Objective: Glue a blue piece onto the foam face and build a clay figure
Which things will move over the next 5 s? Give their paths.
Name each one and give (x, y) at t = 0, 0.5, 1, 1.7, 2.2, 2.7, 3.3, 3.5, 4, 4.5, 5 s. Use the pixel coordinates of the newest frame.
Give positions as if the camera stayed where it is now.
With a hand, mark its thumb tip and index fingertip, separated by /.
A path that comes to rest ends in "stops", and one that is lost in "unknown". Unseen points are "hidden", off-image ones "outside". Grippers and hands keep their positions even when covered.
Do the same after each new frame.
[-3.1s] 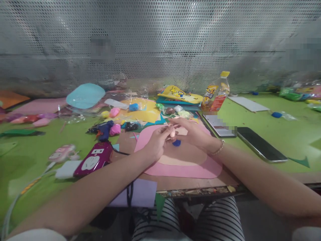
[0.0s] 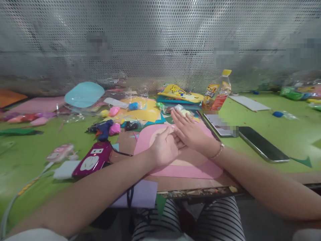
peach clay piece: hidden hidden hidden hidden (171, 127) (163, 129) (171, 126) (172, 126) (175, 126) (168, 130) (173, 127)
left hand: (172, 128)/(184, 131) (164, 130)/(174, 124) (170, 126)/(177, 126) (172, 131)/(183, 127) (167, 128)/(175, 125) (164, 129)/(177, 128) (163, 125)/(176, 124) (160, 135)/(166, 122) (167, 122)/(179, 123) (161, 124)/(178, 123) (162, 121)/(182, 124)
right hand: (173, 131)/(169, 114) (165, 147)/(159, 128) (163, 149)/(157, 129) (164, 147)/(159, 127) (172, 133)/(167, 117) (167, 144)/(162, 122) (171, 135)/(167, 116) (163, 155)/(153, 134) (177, 127)/(171, 117) (168, 139)/(162, 121) (175, 127)/(171, 112)

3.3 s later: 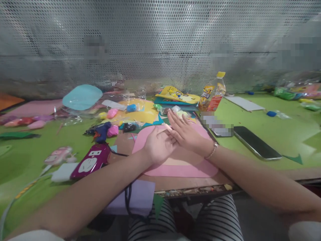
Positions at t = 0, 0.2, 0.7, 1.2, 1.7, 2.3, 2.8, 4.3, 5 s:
peach clay piece: (168, 127) (169, 127) (172, 127) (165, 131) (170, 128) (158, 130) (162, 139) (158, 131) (158, 133)
bag of black clay: (129, 127) (129, 127) (129, 127) (129, 127) (129, 127) (129, 127) (129, 127) (169, 138) (170, 141)
left hand: (160, 127)/(173, 125) (158, 136)/(163, 123) (164, 123)/(176, 124) (158, 125)/(174, 124) (159, 122)/(178, 125) (171, 126)/(170, 129) (173, 132)/(167, 146) (171, 127)/(171, 125) (173, 130)/(174, 128)
right hand: (168, 136)/(164, 118) (160, 155)/(150, 136) (174, 128)/(168, 118) (165, 140)/(159, 123) (171, 129)/(168, 113) (172, 129)/(166, 116) (147, 124)/(153, 127) (175, 126)/(176, 129) (172, 128)/(174, 130)

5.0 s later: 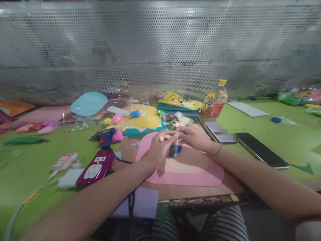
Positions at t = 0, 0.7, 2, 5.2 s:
bag of black clay: (174, 147) (181, 146) (184, 136) hidden
left hand: (177, 136)/(177, 134) (175, 136)/(175, 134) (173, 136)/(171, 144) unknown
right hand: (175, 135)/(177, 137) (174, 133)/(176, 137) (176, 135)/(182, 137) (121, 121)/(122, 119)

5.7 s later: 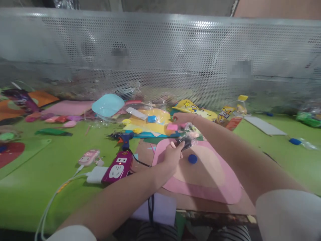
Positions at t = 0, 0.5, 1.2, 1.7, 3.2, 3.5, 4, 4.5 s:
peach clay piece: hidden (172, 143) (175, 144) stops
bag of black clay: hidden (188, 141) (192, 145) (193, 146) (196, 145) stops
right hand: (173, 124)/(174, 121) (196, 132)/(194, 133) (197, 144)/(191, 142) (197, 146)/(196, 148) (206, 140)/(204, 143) (202, 143)/(207, 149) (203, 139)/(204, 144) (205, 140)/(202, 143)

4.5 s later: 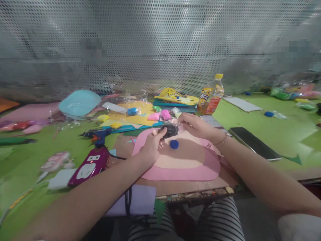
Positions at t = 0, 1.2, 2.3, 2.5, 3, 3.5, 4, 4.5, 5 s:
peach clay piece: (154, 133) (152, 133) (165, 140) (168, 139) (168, 141) (167, 142) (169, 140) stops
bag of black clay: (171, 129) (167, 128) (172, 119) stops
left hand: (169, 129)/(163, 133) (167, 128)/(160, 132) (169, 130)/(171, 132) (172, 131)/(173, 135) (172, 131)/(173, 134) (172, 132)/(172, 134) (175, 135)/(175, 134) (178, 134)/(176, 134) (178, 135)/(176, 135)
right hand: (182, 124)/(179, 127) (182, 110)/(185, 120) (182, 111)/(189, 122) (179, 114)/(184, 124) (178, 116)/(183, 126) (176, 123)/(179, 124) (172, 125)/(179, 133) (171, 128)/(177, 135) (171, 129)/(178, 135)

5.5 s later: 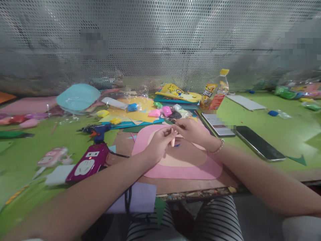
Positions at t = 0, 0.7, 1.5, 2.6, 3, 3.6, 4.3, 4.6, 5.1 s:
peach clay piece: (173, 139) (171, 139) (171, 139) (170, 131) (170, 133) (168, 137) (168, 136) stops
left hand: (180, 131)/(178, 133) (178, 131)/(179, 129) (177, 134)/(180, 132) (175, 129)/(175, 133) (175, 129)/(172, 137) (173, 127)/(176, 130) (172, 126)/(174, 127) stops
right hand: (173, 126)/(180, 132) (175, 127)/(181, 127) (174, 129)/(179, 128) (176, 124)/(178, 128) (176, 125)/(178, 129) (177, 123)/(178, 129) (179, 113)/(183, 119) (180, 113)/(178, 115) (177, 119)/(176, 114)

